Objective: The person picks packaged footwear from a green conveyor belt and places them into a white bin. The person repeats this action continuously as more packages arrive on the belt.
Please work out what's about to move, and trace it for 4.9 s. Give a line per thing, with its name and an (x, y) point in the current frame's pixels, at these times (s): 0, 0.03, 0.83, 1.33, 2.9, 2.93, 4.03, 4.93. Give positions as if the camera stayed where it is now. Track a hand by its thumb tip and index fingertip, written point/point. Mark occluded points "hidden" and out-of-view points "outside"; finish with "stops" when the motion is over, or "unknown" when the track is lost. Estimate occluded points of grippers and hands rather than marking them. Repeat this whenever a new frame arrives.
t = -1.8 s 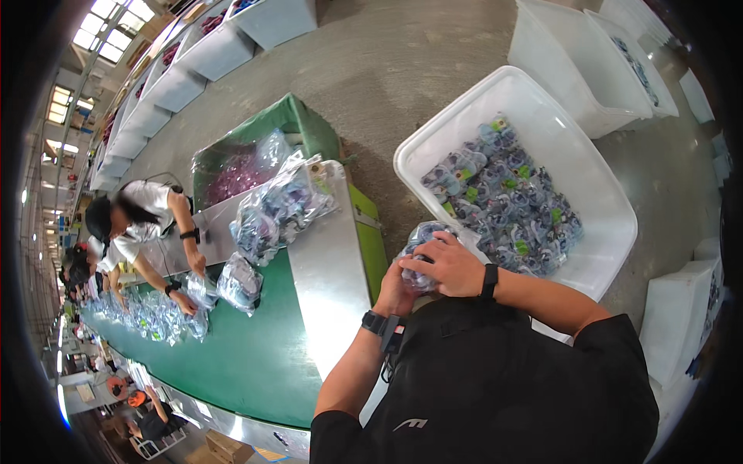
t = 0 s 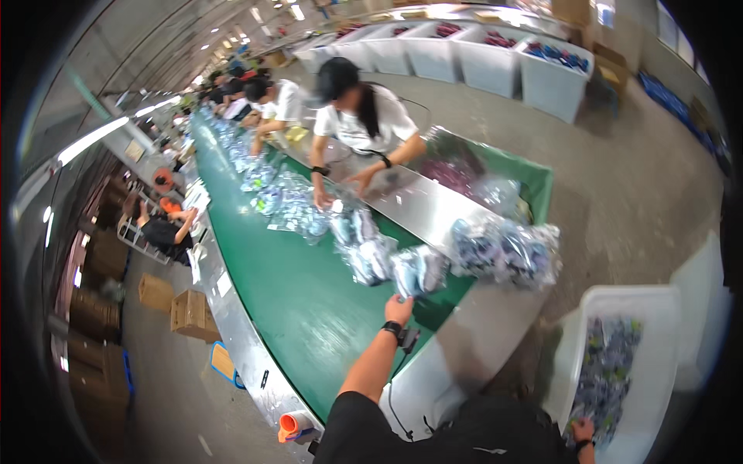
bagged pair of blue-purple shoes: (419, 271) (420, 271) (432, 300) (444, 335) (592, 396) (596, 397) hidden hidden
bagged pair of blue-purple shoes: (373, 260) (373, 260) (373, 260) (373, 260) (373, 260) (373, 260) (373, 260) (418, 315)
left hand: (407, 297)/(395, 296) (408, 291)/(395, 292) (427, 321)/(409, 313) (433, 346)/(410, 337) (556, 388)/(554, 381) (551, 385)/(549, 376) (424, 369)/(418, 364) (409, 326)/(394, 321)
right hand: (573, 420)/(578, 416) (573, 421)/(578, 417) (574, 402)/(580, 393) (571, 398)/(573, 394) (580, 414)/(593, 396) (583, 417)/(596, 399) (574, 415)/(580, 411) (569, 420)/(575, 414)

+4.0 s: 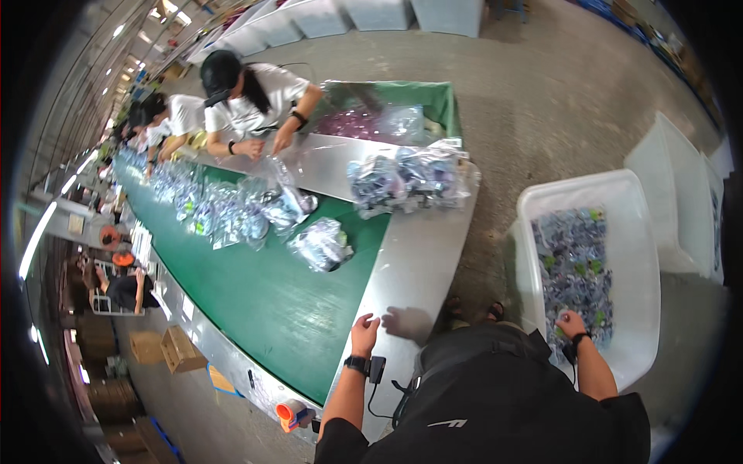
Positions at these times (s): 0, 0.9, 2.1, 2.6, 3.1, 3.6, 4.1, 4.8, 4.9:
bagged pair of blue-purple shoes: (320, 245) (349, 269) (494, 289) (574, 304) (578, 256) hidden hidden hidden hidden
bagged pair of blue-purple shoes: (288, 206) (288, 206) (288, 206) (288, 206) (288, 206) (288, 206) (288, 206) (341, 228) (341, 230)
left hand: (377, 319)/(371, 315) (347, 282)/(332, 282) (462, 284)/(475, 285) (453, 309)/(446, 297) (399, 344)/(392, 338) (403, 344)/(396, 338) (357, 282)/(349, 282) (338, 237)/(331, 251) (340, 239)/(327, 248)
right hand: (556, 323)/(562, 316) (549, 330)/(554, 323) (490, 321)/(491, 286) (573, 325)/(582, 308) (576, 282)/(581, 262) (553, 316)/(558, 306) (555, 327)/(561, 321) (549, 313)/(553, 304) (547, 314)/(551, 304)

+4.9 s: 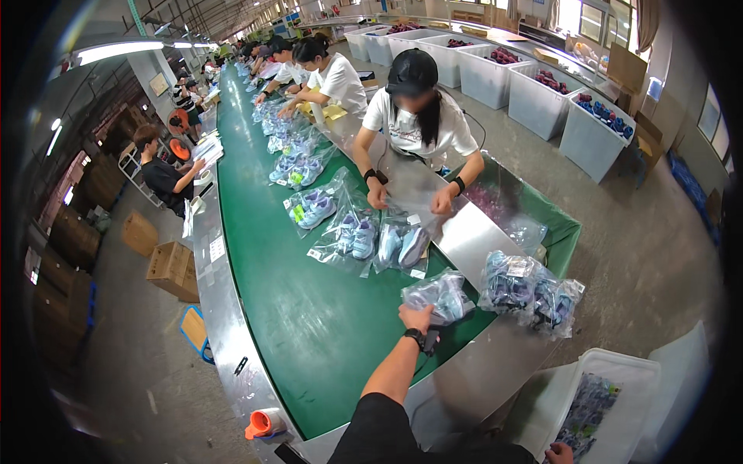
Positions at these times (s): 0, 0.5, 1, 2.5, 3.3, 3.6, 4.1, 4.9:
bagged pair of blue-purple shoes: (438, 298) (460, 356) (465, 352) outside hidden hidden hidden hidden
bagged pair of blue-purple shoes: (402, 245) (402, 245) (402, 245) (402, 245) (402, 245) (402, 245) (420, 274) (446, 360)
left hand: (432, 306)/(411, 304) (428, 372)/(424, 364) (459, 360)/(445, 354) (467, 424)/(461, 417) (435, 419)/(429, 413) (426, 383)/(418, 376) (406, 285)/(390, 279) (414, 359)/(407, 350)
right hand: (547, 452)/(553, 445) (537, 458)/(541, 452) (538, 451)/(542, 446) outside outside outside outside outside

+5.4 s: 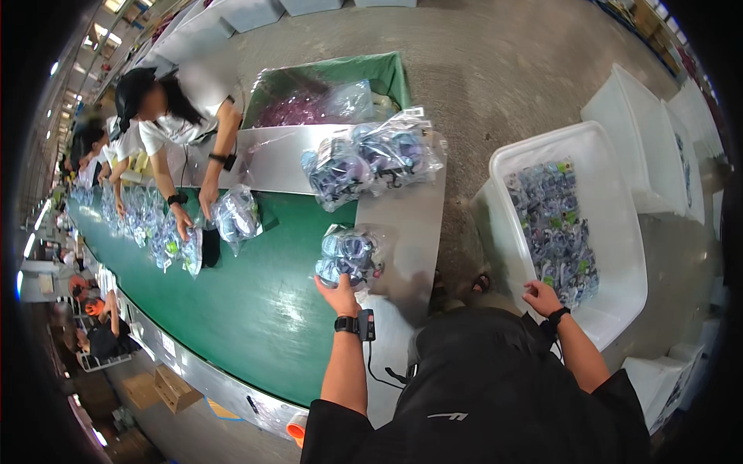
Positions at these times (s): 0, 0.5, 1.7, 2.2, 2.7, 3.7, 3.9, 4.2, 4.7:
bagged pair of blue-purple shoes: (349, 256) (516, 272) (582, 225) hidden hidden hidden hidden hidden hidden
left hand: (345, 275)/(320, 274) (442, 278)/(419, 263) (398, 327)/(388, 320) (392, 330)/(384, 325) (375, 309)/(373, 308) (363, 306)/(367, 311) stops
right hand: (524, 297)/(527, 287) (501, 300)/(500, 268) (565, 264)/(567, 249) (550, 283)/(555, 278) (535, 268)/(538, 261) (531, 266)/(533, 260) (532, 268)/(534, 261) (529, 265)/(530, 258) (529, 261)/(529, 255)

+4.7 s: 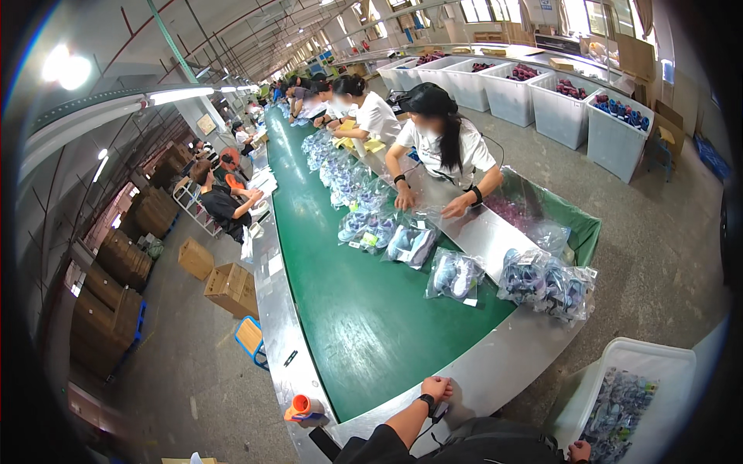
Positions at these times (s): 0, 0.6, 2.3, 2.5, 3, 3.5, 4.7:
bagged pair of blue-purple shoes: (455, 276) (455, 276) (469, 292) (470, 295) (468, 328) (471, 359) (575, 439)
left hand: (449, 378)/(449, 383) (449, 378)/(448, 384) (453, 291)/(438, 284) (463, 297)/(440, 289) (455, 351)/(443, 332) (455, 362)/(435, 347) (572, 421)/(572, 422)
right hand: (570, 445)/(574, 441) (568, 447)/(572, 443) outside/(578, 462) outside outside (560, 455)/(566, 450) (575, 453)/(598, 434)

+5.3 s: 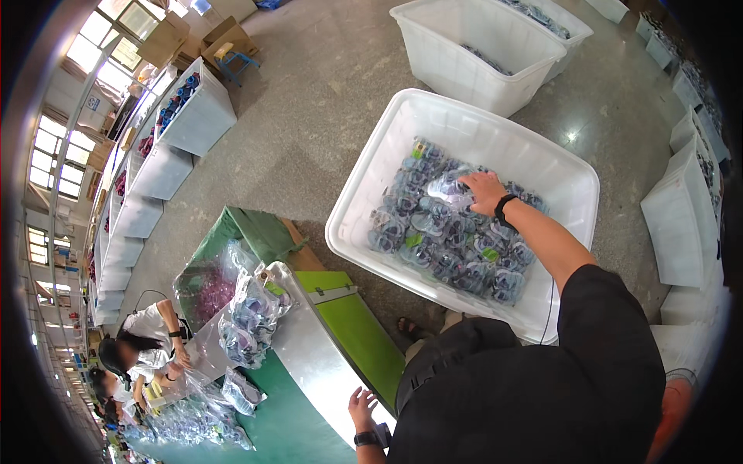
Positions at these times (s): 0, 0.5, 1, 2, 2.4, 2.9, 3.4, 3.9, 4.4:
bagged pair of blue-purple shoes: (454, 188) (437, 198) hidden hidden hidden hidden hidden hidden hidden
bagged pair of blue-purple shoes: (243, 392) (243, 392) (243, 392) (264, 366) (276, 362) (331, 378) (324, 374) (326, 359) (330, 364)
left hand: (364, 392)/(360, 387) (368, 398)/(365, 395) (354, 388)/(353, 385) (254, 387)/(252, 395) (277, 383)/(273, 390) (322, 407)/(313, 406) (310, 397)/(303, 395) (306, 397)/(291, 379) (309, 402)/(312, 370)
right hand: (474, 203)/(464, 181) (487, 231)/(492, 216) (493, 264)/(494, 254) (446, 271)/(445, 258) (457, 282)/(457, 270) (460, 297)/(459, 286) (439, 301)/(437, 290) (365, 345)/(355, 327) (341, 384)/(316, 340)

